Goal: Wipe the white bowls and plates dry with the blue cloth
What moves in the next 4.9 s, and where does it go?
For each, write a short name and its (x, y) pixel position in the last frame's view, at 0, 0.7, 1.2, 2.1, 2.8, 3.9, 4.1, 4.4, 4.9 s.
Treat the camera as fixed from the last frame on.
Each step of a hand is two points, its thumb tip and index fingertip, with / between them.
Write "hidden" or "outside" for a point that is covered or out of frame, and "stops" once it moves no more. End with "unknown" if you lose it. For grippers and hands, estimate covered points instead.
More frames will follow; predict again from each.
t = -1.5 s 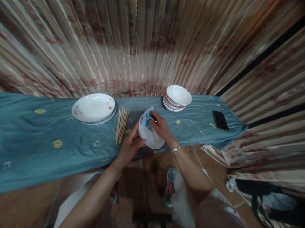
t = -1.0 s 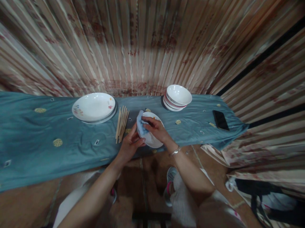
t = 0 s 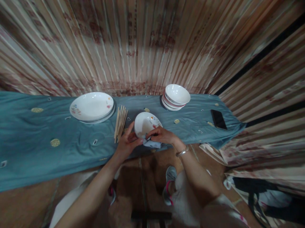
small white floral dish: (148, 129) (146, 130) (146, 129) (147, 128) (147, 119) (141, 124) (141, 123) stops
light blue cloth: (152, 142) (156, 139) (157, 136) (167, 121) (175, 111) (144, 109) (147, 108) (153, 106) (155, 109)
left hand: (144, 139)/(134, 122) (146, 146)/(137, 124) (142, 143)/(142, 141) (145, 140)/(145, 142) (139, 120)/(137, 123) (135, 124)/(134, 125) (134, 123)/(132, 125) (131, 123)/(130, 125) (130, 123)/(130, 124)
right hand: (150, 140)/(145, 141) (154, 137)/(150, 137) (155, 133)/(152, 133) (166, 118)/(168, 119) (177, 108)/(178, 109) (144, 119)/(143, 105) (149, 116)/(148, 104) (154, 114)/(153, 104) (156, 113)/(155, 106)

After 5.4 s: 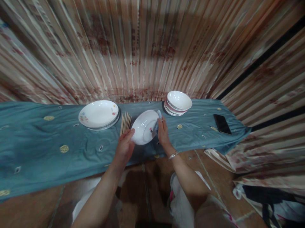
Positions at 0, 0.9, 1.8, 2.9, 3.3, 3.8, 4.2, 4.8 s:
small white floral dish: (145, 127) (147, 127) (143, 130) (148, 128) (149, 127) (144, 130) (142, 130) (138, 130)
light blue cloth: (159, 117) (160, 114) (154, 117) (162, 116) (162, 115) (155, 118) (149, 119) (152, 119)
left hand: (135, 129)/(135, 129) (136, 128)/(135, 125) (135, 126)/(133, 127) (137, 127)/(137, 129) (138, 128)/(137, 128) (136, 125)/(135, 124) (137, 125)/(135, 125) (130, 126)/(128, 127)
right hand: (160, 119)/(158, 115) (159, 118)/(159, 110) (151, 125)/(154, 111) (160, 122)/(162, 111) (159, 122)/(163, 109) (151, 126)/(154, 110) (146, 128)/(148, 112) (148, 128)/(153, 113)

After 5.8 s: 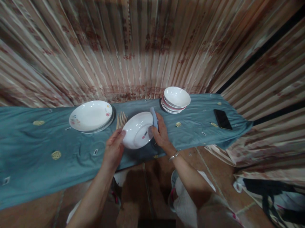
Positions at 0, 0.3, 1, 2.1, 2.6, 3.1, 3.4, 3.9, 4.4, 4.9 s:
small white floral dish: (138, 130) (137, 132) (135, 133) (137, 130) (136, 130) (141, 129) (144, 132) (142, 133) (139, 134) (139, 134)
light blue cloth: (154, 118) (152, 118) (150, 119) (150, 116) (150, 117) (156, 116) (155, 117) (151, 119) (145, 121) (145, 117)
left hand: (126, 130)/(125, 129) (124, 131)/(126, 137) (122, 130)/(123, 130) stops
right hand: (152, 127)/(153, 113) (152, 128)/(151, 113) (149, 129)/(149, 113) (152, 123)/(150, 111) (151, 124)/(150, 113) (155, 123)/(155, 111) (155, 126)/(154, 113) (152, 128)/(150, 113) (148, 131)/(145, 115) (143, 131)/(137, 117)

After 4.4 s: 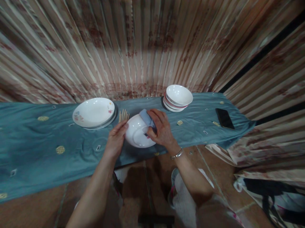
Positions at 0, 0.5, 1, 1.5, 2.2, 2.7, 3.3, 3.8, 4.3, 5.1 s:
light blue cloth: (147, 118) (146, 114) (150, 114) (149, 117) (145, 114) (150, 115) (152, 115) (156, 115) (153, 117) (143, 116)
right hand: (149, 128)/(146, 112) (144, 128)/(139, 114) (151, 121)/(148, 109) (151, 121)/(151, 109) (149, 123)/(145, 110) (152, 124)/(150, 111) (153, 124)/(153, 110) (152, 124)/(156, 108) (150, 127)/(154, 110) (140, 135)/(139, 118)

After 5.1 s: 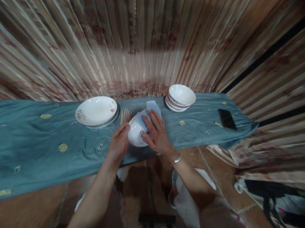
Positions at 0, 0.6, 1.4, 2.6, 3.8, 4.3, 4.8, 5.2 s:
small white floral dish: (142, 129) (142, 129) (143, 128) (141, 124) (138, 127) (136, 127) (138, 126) (140, 126)
light blue cloth: (146, 115) (136, 120) (156, 114) (159, 120) (152, 130) (146, 135) (140, 133) (138, 129)
left hand: (132, 125)/(132, 125) (134, 127)/(134, 124) (132, 126)/(132, 125) (127, 123)/(129, 123) (125, 121)/(126, 118) (124, 120)/(125, 115) (126, 121)/(129, 119) (129, 122)/(129, 124)
right hand: (142, 134)/(142, 117) (141, 126)/(134, 116) (161, 118)/(156, 109) (161, 121)/(159, 115) (148, 141)/(153, 127) (140, 153)/(147, 134) (136, 156)/(134, 141) (138, 151)/(131, 139)

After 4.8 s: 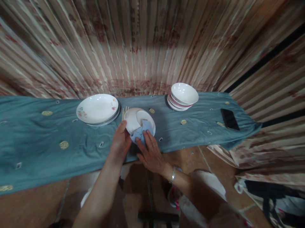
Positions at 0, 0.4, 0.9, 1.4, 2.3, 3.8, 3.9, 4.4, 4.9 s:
light blue cloth: (142, 132) (139, 127) (138, 122) (141, 116) (148, 111) (153, 126) (153, 127) (149, 127) (148, 121)
left hand: (127, 119)/(130, 118) (131, 121)/(130, 122) (133, 122)/(132, 122) (134, 122)/(133, 121) (135, 123)/(134, 122) (131, 120)/(129, 121) (131, 120)/(129, 121) (133, 121)/(131, 121) (134, 122)/(133, 121)
right hand: (137, 154)/(135, 139) (139, 149)/(132, 138) (136, 141)/(132, 127) (140, 131)/(137, 116) (150, 120)/(149, 109) (150, 138)/(151, 126) (149, 140)/(150, 126) (144, 145)/(146, 127) (142, 139)/(145, 121)

